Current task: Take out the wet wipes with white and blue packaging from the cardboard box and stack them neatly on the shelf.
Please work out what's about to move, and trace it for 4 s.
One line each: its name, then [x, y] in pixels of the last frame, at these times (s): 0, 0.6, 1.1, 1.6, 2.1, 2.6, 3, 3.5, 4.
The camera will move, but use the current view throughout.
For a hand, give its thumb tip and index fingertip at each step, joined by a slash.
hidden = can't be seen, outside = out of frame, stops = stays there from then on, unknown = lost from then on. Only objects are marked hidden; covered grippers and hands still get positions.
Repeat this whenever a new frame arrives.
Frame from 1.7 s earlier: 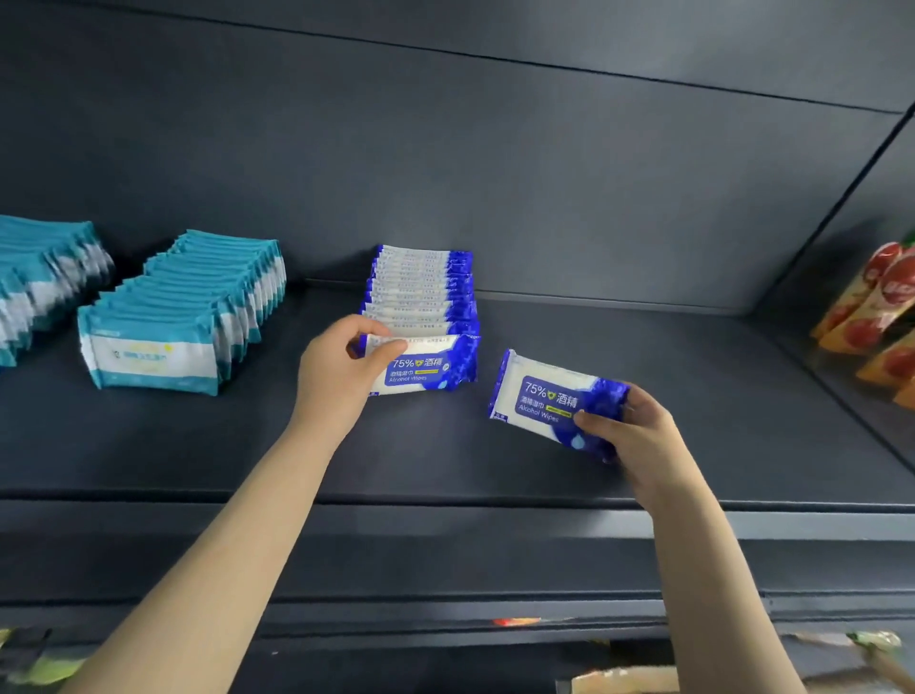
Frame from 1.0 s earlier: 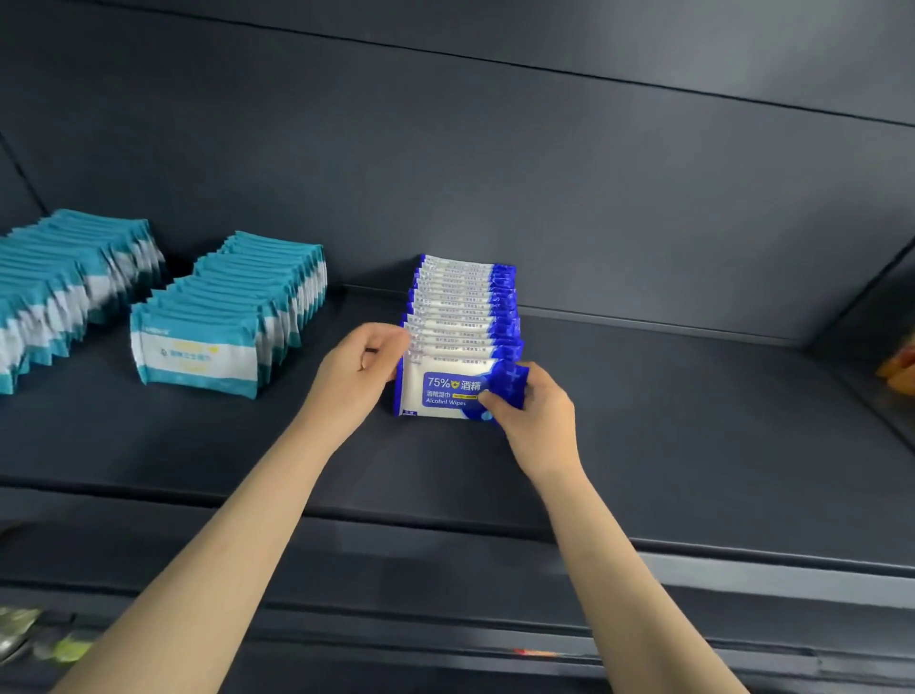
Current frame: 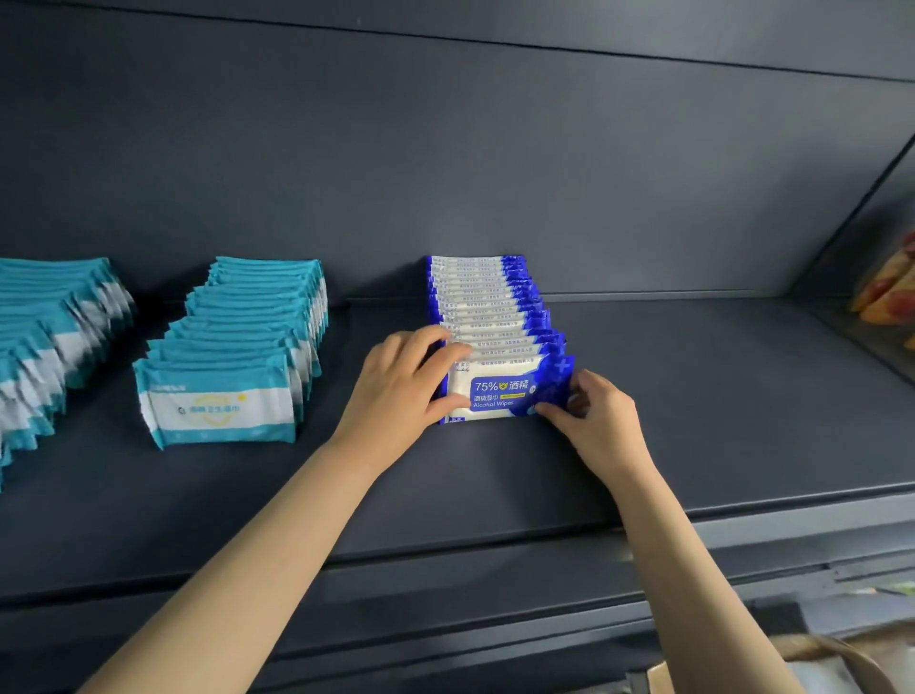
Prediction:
white and blue wet wipes pack: [506, 388] [506, 364] stops
white and blue wet wipes pack: hidden hidden [826, 691] [826, 691] [826, 691] [832, 690] outside [828, 690] outside
left hand: [460, 400]/[453, 349] [587, 394]/[585, 322] outside outside/[904, 675] outside/[816, 667] outside/[809, 665] outside/[804, 668] outside/[815, 680] outside
right hand: [538, 411]/[563, 407] [726, 425]/[741, 388] outside outside outside outside outside outside outside

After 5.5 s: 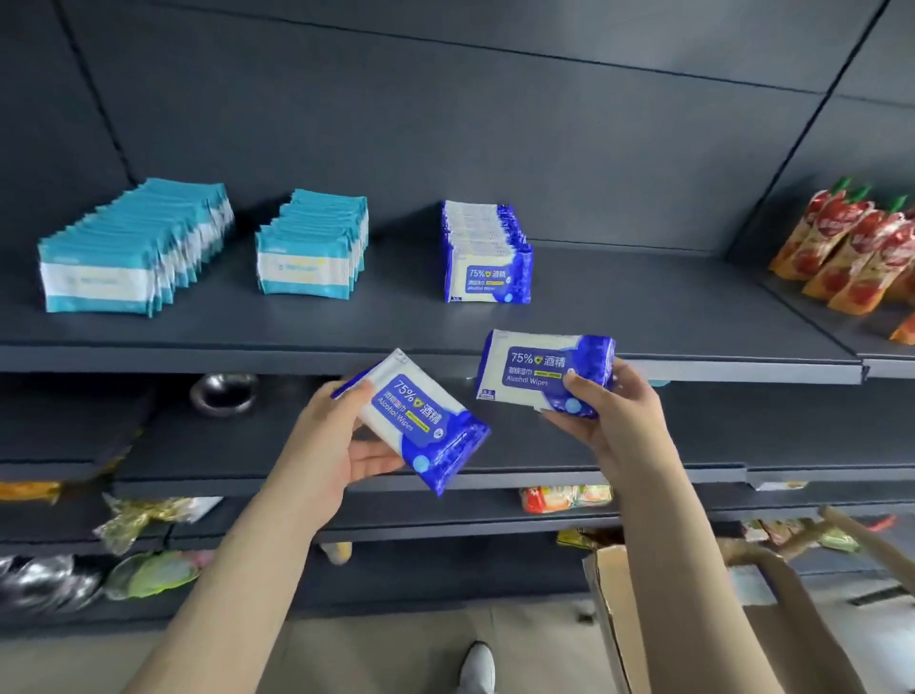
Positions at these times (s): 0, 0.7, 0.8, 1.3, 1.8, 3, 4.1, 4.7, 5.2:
white and blue wet wipes pack: [415, 419] [417, 324] [432, 323] [469, 305] [487, 307] [482, 300] stops
white and blue wet wipes pack: [545, 372] [504, 289] [498, 286] [489, 266] hidden hidden hidden hidden hidden
left hand: [371, 379]/[376, 384] [404, 317]/[401, 282] [417, 315]/[414, 281] [445, 289]/[437, 266] [460, 292]/[451, 251] [452, 290]/[441, 236] [656, 558]/[671, 532] [687, 590]/[688, 564] [679, 612]/[684, 580]
right hand: [566, 369]/[578, 360] [520, 285]/[517, 277] [514, 286]/[514, 277] [504, 291]/[507, 279] [514, 296]/[523, 272] [526, 304]/[542, 287] [784, 665]/[817, 653] [758, 639]/[775, 649] [728, 588]/[738, 607]

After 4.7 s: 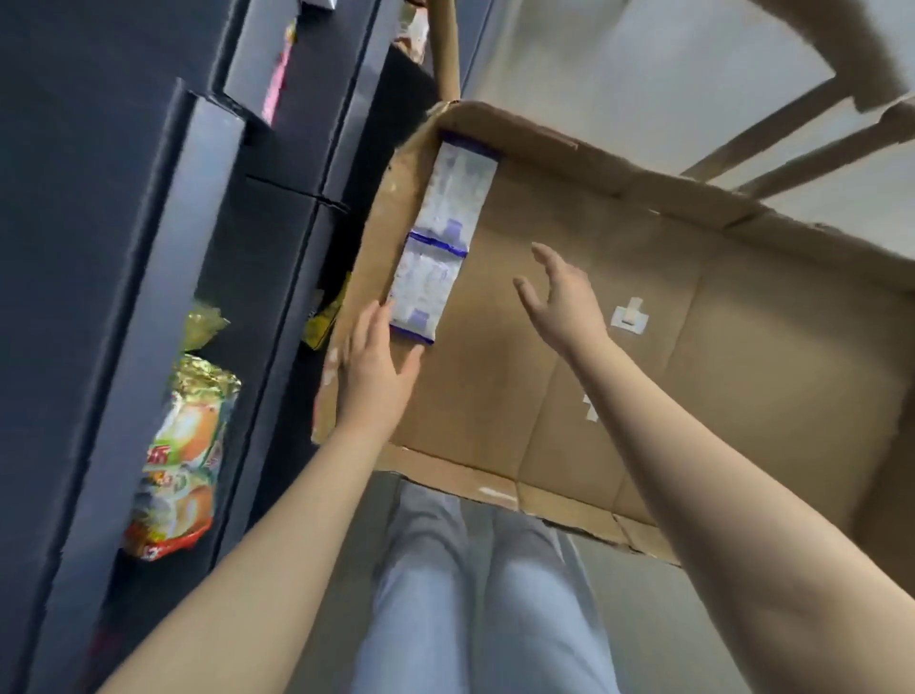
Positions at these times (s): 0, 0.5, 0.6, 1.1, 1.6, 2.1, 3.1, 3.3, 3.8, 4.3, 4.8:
white and blue wet wipes pack: [425, 288] [432, 284] [432, 283] [441, 343] hidden hidden hidden hidden hidden hidden hidden
white and blue wet wipes pack: [457, 193] [451, 193] [449, 191] [530, 248] hidden hidden hidden hidden hidden hidden hidden
left hand: [417, 343]/[386, 300] [443, 322]/[412, 277] [442, 323]/[413, 278] [453, 354]/[429, 331] unknown
right hand: [517, 278]/[537, 248] [448, 217]/[475, 218] [450, 216]/[469, 216] [553, 275]/[564, 243] unknown

